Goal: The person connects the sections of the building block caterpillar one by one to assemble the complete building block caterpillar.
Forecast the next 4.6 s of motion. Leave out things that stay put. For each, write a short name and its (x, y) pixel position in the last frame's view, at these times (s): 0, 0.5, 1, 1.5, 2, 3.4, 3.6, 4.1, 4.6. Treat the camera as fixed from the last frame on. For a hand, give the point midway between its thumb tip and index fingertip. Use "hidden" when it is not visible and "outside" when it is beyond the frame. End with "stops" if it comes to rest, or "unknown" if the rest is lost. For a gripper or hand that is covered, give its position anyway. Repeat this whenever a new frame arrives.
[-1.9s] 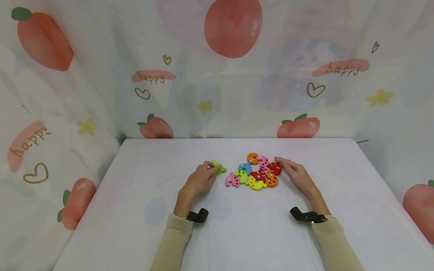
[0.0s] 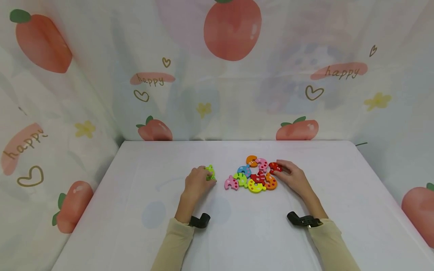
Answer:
green caterpillar head block: (210, 172) (210, 174) (208, 177) (203, 174) (200, 173) (198, 171) stops
red caterpillar segment: (275, 167) (275, 168) (275, 168) (275, 168) (275, 167) (207, 172) (203, 172) stops
left hand: (221, 179) (219, 181) (217, 180) (208, 177) (205, 175) (205, 170) stops
right hand: (282, 166) (280, 167) (280, 167) (280, 168) (281, 167) (211, 172) stops

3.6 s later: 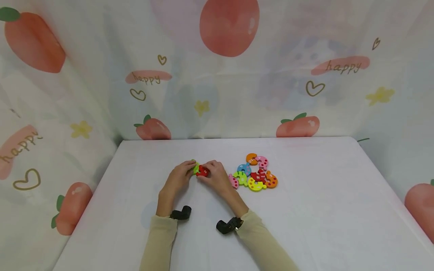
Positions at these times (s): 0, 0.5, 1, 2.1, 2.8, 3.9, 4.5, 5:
green caterpillar head block: (195, 169) (195, 168) (196, 167) (196, 167) (195, 167) (193, 164) (190, 162) (186, 162)
right hand: (207, 171) (206, 170) (207, 170) (208, 170) (207, 171) (213, 167) (240, 165) (272, 180)

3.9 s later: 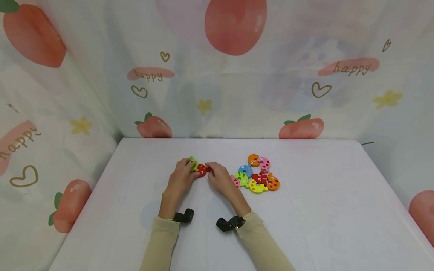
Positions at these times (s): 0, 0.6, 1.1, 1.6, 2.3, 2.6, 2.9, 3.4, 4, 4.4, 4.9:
orange spotted caterpillar segment: (273, 183) (273, 183) (273, 182) (273, 182) (273, 177) (274, 170) (275, 165) (279, 164) (278, 166) (249, 169) (203, 167)
right hand: (214, 168) (242, 166) (274, 183) (276, 184) (279, 177) (283, 170) (284, 166) (284, 165) (283, 166) (253, 170) (210, 167)

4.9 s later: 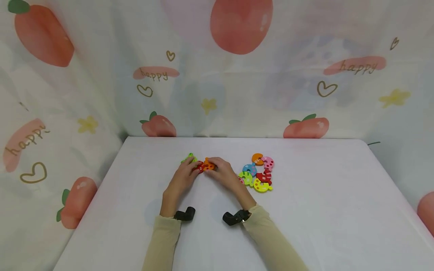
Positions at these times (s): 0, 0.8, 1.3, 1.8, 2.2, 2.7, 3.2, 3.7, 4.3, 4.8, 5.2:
pink spotted caterpillar segment: (241, 180) (241, 180) (241, 180) (241, 180) (241, 180) (241, 180) (241, 180) (240, 181) (239, 181) (234, 176) (233, 176)
right hand: (214, 165) (213, 164) (213, 164) (214, 165) (214, 165) (214, 165) (214, 167) (221, 168) (245, 184) (239, 179) (237, 179)

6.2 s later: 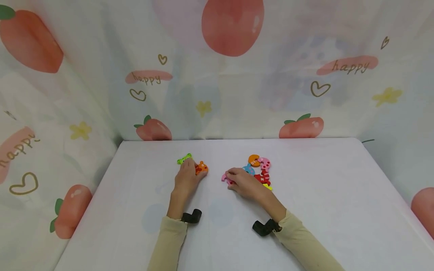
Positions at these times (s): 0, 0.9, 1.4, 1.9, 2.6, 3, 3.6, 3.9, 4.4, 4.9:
pink spotted caterpillar segment: (227, 178) (227, 179) (228, 179) (228, 178) (228, 179) (228, 178) (226, 176) (216, 168) (204, 162) (204, 162)
right hand: (234, 180) (234, 180) (234, 180) (235, 180) (235, 180) (234, 180) (232, 178) (222, 168) (210, 161) (209, 162)

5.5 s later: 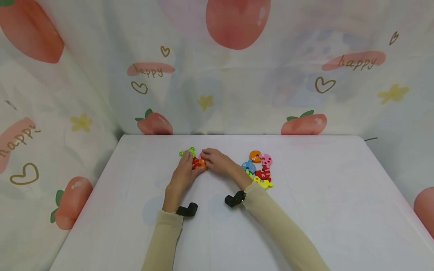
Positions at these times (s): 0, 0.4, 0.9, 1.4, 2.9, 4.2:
green spotted caterpillar segment: (250, 175) (250, 175) (250, 175) (250, 175) (241, 180) (238, 180)
right hand: (211, 158) (212, 158) (243, 159) (258, 166) (245, 184) (243, 184)

